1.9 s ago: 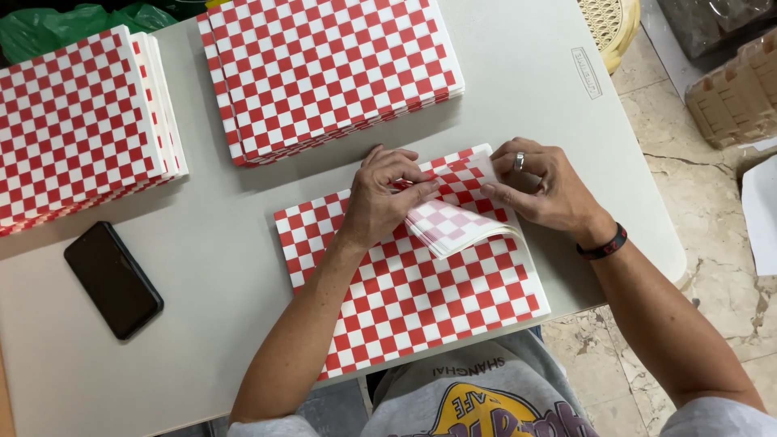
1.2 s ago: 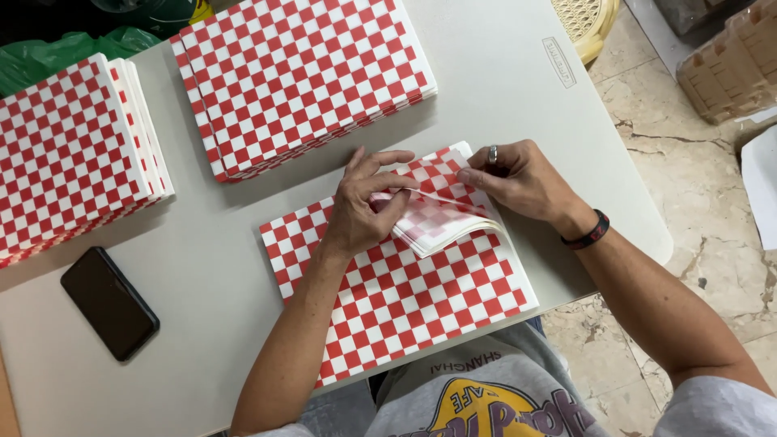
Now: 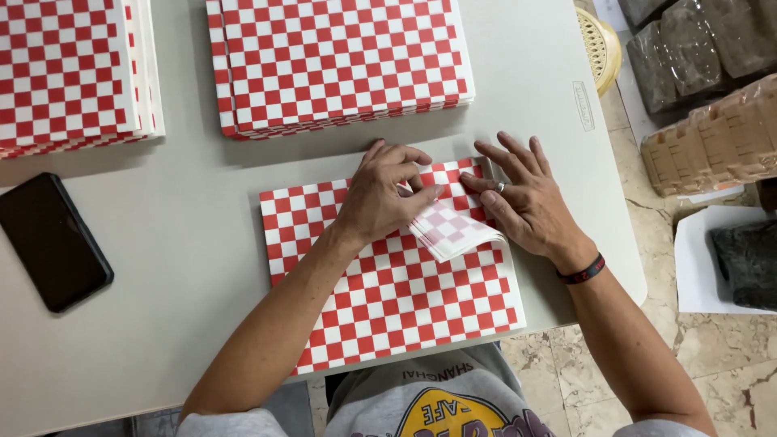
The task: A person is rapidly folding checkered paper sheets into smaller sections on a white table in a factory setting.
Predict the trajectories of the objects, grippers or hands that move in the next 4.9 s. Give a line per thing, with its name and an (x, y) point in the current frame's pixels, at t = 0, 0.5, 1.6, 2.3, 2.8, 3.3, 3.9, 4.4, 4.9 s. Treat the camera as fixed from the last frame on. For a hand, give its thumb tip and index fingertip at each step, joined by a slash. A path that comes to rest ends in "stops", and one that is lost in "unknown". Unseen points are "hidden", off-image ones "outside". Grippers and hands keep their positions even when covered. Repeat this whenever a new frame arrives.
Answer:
left hand: (437, 191)/(419, 197) (435, 190)/(423, 178) (433, 192)/(427, 190) (438, 188)/(432, 158) (438, 178)/(417, 200) (435, 187)/(429, 175) (440, 182)/(421, 197) (437, 191)/(432, 175) (435, 179)/(419, 198)
right hand: (482, 195)/(462, 177) (522, 170)/(489, 147) (512, 171)/(483, 163) (537, 160)/(526, 163) (507, 181)/(484, 164) (514, 171)/(486, 147) (493, 180)/(471, 169) (521, 168)/(489, 147) (495, 179)/(473, 173)

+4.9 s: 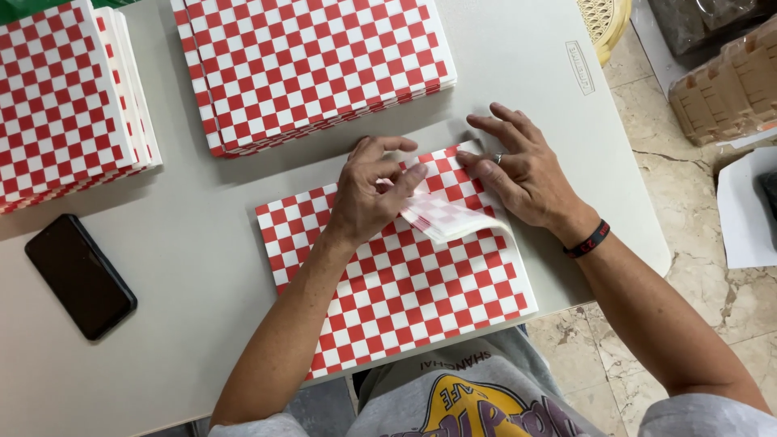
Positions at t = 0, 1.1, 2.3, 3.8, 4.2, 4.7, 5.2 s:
left hand: (419, 173)/(407, 194) (427, 183)/(412, 155) (421, 179)/(407, 190) (425, 186)/(422, 179) (421, 182)/(434, 169) (406, 158)/(421, 156) (421, 185)/(403, 194)
right hand: (481, 164)/(461, 160) (502, 155)/(481, 122) (475, 167)/(456, 154) (485, 175)/(474, 172) (481, 164)/(477, 174) (502, 206)/(457, 194) (472, 180)/(452, 158)

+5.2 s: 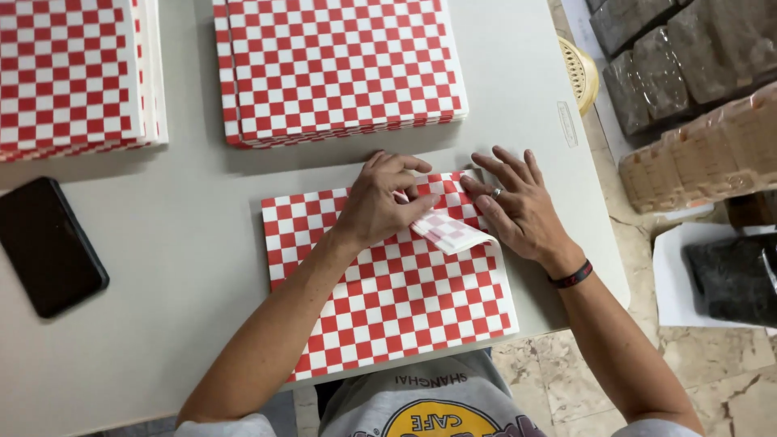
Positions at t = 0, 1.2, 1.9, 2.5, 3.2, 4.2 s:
right hand: (480, 201)/(462, 180) (491, 187)/(468, 180) (499, 183)/(471, 176) (502, 183)/(475, 180) (500, 181)/(475, 179) (493, 190)/(468, 181)

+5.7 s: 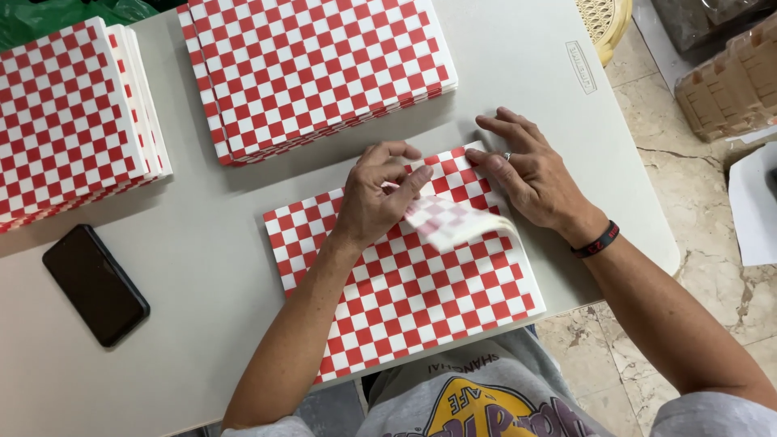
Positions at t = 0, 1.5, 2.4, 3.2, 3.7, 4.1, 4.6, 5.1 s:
left hand: (429, 170)/(415, 196) (428, 175)/(413, 197) (429, 189)/(426, 183) (428, 183)/(412, 192) (435, 189)/(424, 175) (430, 186)/(430, 177) (425, 174)/(429, 158) (409, 162)/(415, 199)
right hand: (493, 159)/(469, 155) (492, 159)/(468, 157) (510, 149)/(477, 137) (485, 165)/(462, 153) (491, 176)/(482, 148) (483, 181)/(473, 178) (496, 184)/(468, 189) (494, 167)/(471, 161)

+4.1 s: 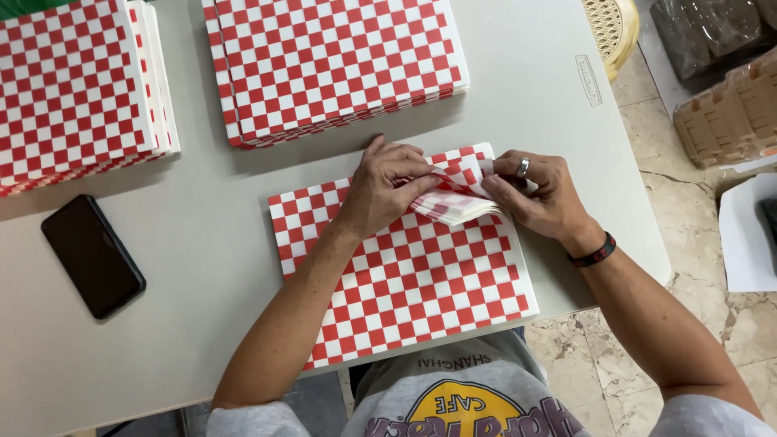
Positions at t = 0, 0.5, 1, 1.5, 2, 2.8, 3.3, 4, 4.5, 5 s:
left hand: (436, 180)/(436, 172) (432, 168)/(437, 153) (418, 154)/(420, 192) (431, 164)/(421, 187) (431, 168)/(418, 188) (439, 183)/(435, 163) (451, 193)/(442, 181) (456, 195)/(453, 192) stops
right hand: (489, 179)/(479, 176) (502, 181)/(474, 186) (500, 166)/(478, 159) (488, 174)/(466, 166) (487, 170)/(487, 146) (478, 175)/(493, 181) (474, 181)/(498, 186) (503, 191)/(489, 186) (494, 200)/(488, 192) (476, 192)/(503, 192)

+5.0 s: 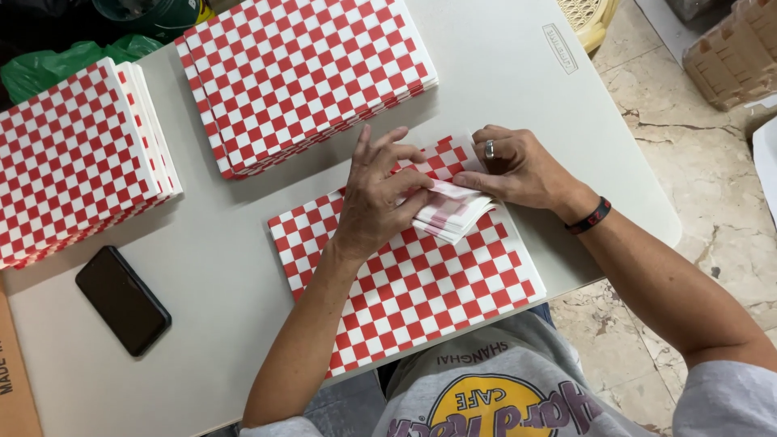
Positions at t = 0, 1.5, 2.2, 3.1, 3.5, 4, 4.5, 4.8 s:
left hand: (438, 192)/(431, 184) (432, 195)/(436, 185) (423, 186)/(414, 184) (399, 162)/(412, 194) (418, 170)/(406, 189) (425, 181)/(410, 169) (418, 177)/(421, 163) (420, 179)/(413, 163)
right hand: (457, 181)/(485, 177) (458, 180)/(493, 180) (462, 174)/(466, 178) (475, 148)/(451, 134) (460, 162)/(441, 151) (466, 172)/(452, 157) (475, 162)/(468, 172) (471, 164)/(465, 170)

